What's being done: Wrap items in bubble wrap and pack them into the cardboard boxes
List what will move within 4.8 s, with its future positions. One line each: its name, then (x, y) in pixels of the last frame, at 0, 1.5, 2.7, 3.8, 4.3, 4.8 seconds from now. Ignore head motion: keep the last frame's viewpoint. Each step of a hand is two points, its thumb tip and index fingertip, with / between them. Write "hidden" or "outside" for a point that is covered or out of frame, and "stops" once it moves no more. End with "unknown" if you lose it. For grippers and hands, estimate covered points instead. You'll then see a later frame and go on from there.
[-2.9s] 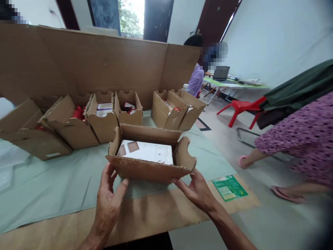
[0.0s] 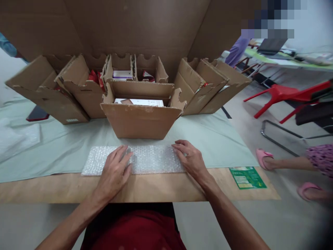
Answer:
large bubble wrap sheet: (136, 160) (130, 179) (138, 167) (126, 165) (128, 165) (127, 169)
left hand: (129, 164)/(135, 155) (118, 202)/(125, 199) (112, 143)/(109, 130) (135, 172)/(138, 156) (118, 173)/(122, 156) (124, 202)/(131, 175)
right hand: (175, 149)/(169, 148) (181, 202)/(177, 192) (175, 141)/(176, 132) (145, 162)/(145, 146) (161, 163)/(160, 149) (178, 188)/(170, 180)

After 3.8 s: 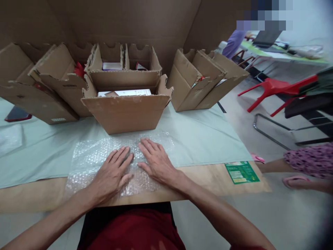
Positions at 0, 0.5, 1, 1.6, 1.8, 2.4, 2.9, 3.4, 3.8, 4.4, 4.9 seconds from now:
large bubble wrap sheet: (121, 165) (123, 165) (122, 169) (134, 165) (137, 163) (135, 176) (156, 205) (144, 204) (141, 163) (139, 164) (138, 161)
left hand: (130, 172)/(133, 156) (113, 174)/(116, 156) (119, 204)/(126, 176) (90, 166)/(90, 161) (93, 157)/(91, 146) (87, 155)/(86, 154) (142, 138)/(142, 141) (130, 205)/(141, 193) (127, 184)/(131, 169) (133, 195)/(138, 190) (130, 178)/(131, 170)
right hand: (141, 161)/(140, 144) (157, 162)/(155, 147) (175, 186)/(166, 179) (179, 165)/(175, 153) (178, 160)/(177, 149) (175, 184)/(172, 168) outside/(162, 223) outside/(150, 242) (155, 191)/(157, 159) (150, 188)/(142, 184) (149, 184)/(144, 179)

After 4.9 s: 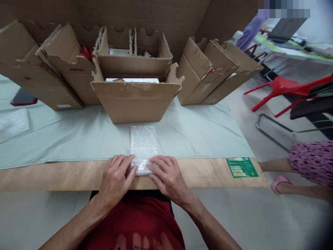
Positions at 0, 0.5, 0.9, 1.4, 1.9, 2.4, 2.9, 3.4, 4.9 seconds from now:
cardboard box with white carton: (137, 90) (137, 90) (137, 90) (137, 90) (137, 90) (137, 90) (137, 90) (137, 90) (150, 127)
large bubble wrap sheet: (143, 151) (144, 152) (139, 162) (144, 180) (152, 171) (187, 49) (169, 84) (167, 88) (182, 136)
left hand: (135, 166)/(136, 158) (134, 157)/(133, 151) (137, 169)/(136, 156) (145, 173)/(148, 165) (145, 173)/(151, 158) (112, 95)/(117, 83) (111, 94)/(118, 90) (109, 95)/(112, 78) (113, 132)/(114, 118)
right hand: (153, 172)/(148, 167) (151, 169)/(146, 161) (149, 169)/(145, 160) (152, 169)/(151, 156) (162, 167)/(164, 166) (195, 49)/(203, 29) (171, 81)/(170, 83) (171, 77)/(172, 83) (176, 159)/(199, 121)

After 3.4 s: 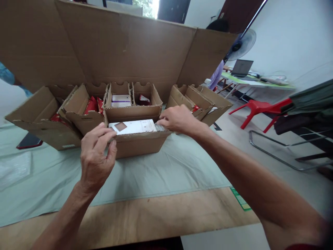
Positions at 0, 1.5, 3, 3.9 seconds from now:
cardboard box with white carton: (137, 133) (148, 165) (182, 130) (172, 112)
large bubble wrap sheet: (160, 127) (179, 172) hidden hidden
left hand: (113, 142)/(116, 130) (114, 175)/(115, 157) (137, 179)/(139, 167) (136, 178)/(139, 168)
right hand: (162, 120)/(164, 123) (177, 198)/(191, 156) (170, 144)/(207, 138) (165, 139)/(170, 124)

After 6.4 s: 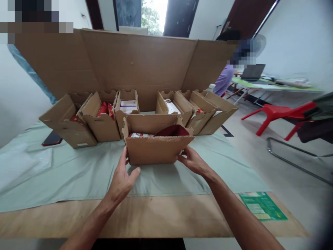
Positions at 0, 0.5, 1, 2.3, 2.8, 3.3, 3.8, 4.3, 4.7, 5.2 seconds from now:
small bubble wrap sheet: (16, 161) (16, 161) outside (142, 205) (146, 190) (147, 196) (148, 203) (147, 188) (147, 194) (155, 209)
left hand: (136, 167)/(125, 146) (87, 172)/(89, 163) outside (115, 168)/(116, 170) (133, 197)/(137, 182) (132, 203)/(137, 187) outside/(128, 202) (121, 190)/(119, 180) (117, 190)/(114, 195) (143, 178)/(149, 170)
right hand: (176, 156)/(173, 148) (173, 161)/(173, 154) (172, 160)/(173, 154) (163, 187)/(164, 193) (156, 192)/(153, 177) (175, 233)/(166, 217) (179, 206)/(178, 214) (170, 186)/(169, 175) (170, 194)/(169, 192) outside/(157, 233)

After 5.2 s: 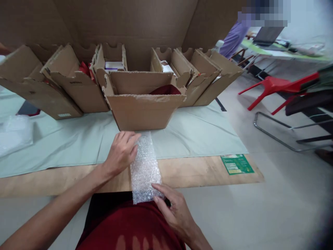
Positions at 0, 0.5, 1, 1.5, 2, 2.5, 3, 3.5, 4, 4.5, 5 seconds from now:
small bubble wrap sheet: (145, 167) (139, 154) (139, 154) (136, 163) (136, 161) (144, 167) (197, 97) (157, 101) (152, 105) (155, 103) (157, 100)
left hand: (135, 144)/(142, 137) (131, 171)/(132, 155) (130, 165)/(131, 155) (127, 167)/(130, 160) (127, 161)/(129, 155) (131, 164)/(136, 165) (126, 105)/(129, 88) (127, 117)/(134, 114) (127, 116)/(134, 113) (124, 113)/(127, 103) (118, 118)/(105, 103)
right hand: (156, 198)/(148, 186) (151, 175)/(151, 152) (152, 170)/(144, 167) (148, 164)/(143, 158) (143, 161)/(143, 156) (151, 172)/(145, 154) (202, 102)/(204, 93) (166, 97)/(166, 102) (166, 101)/(159, 103) unknown

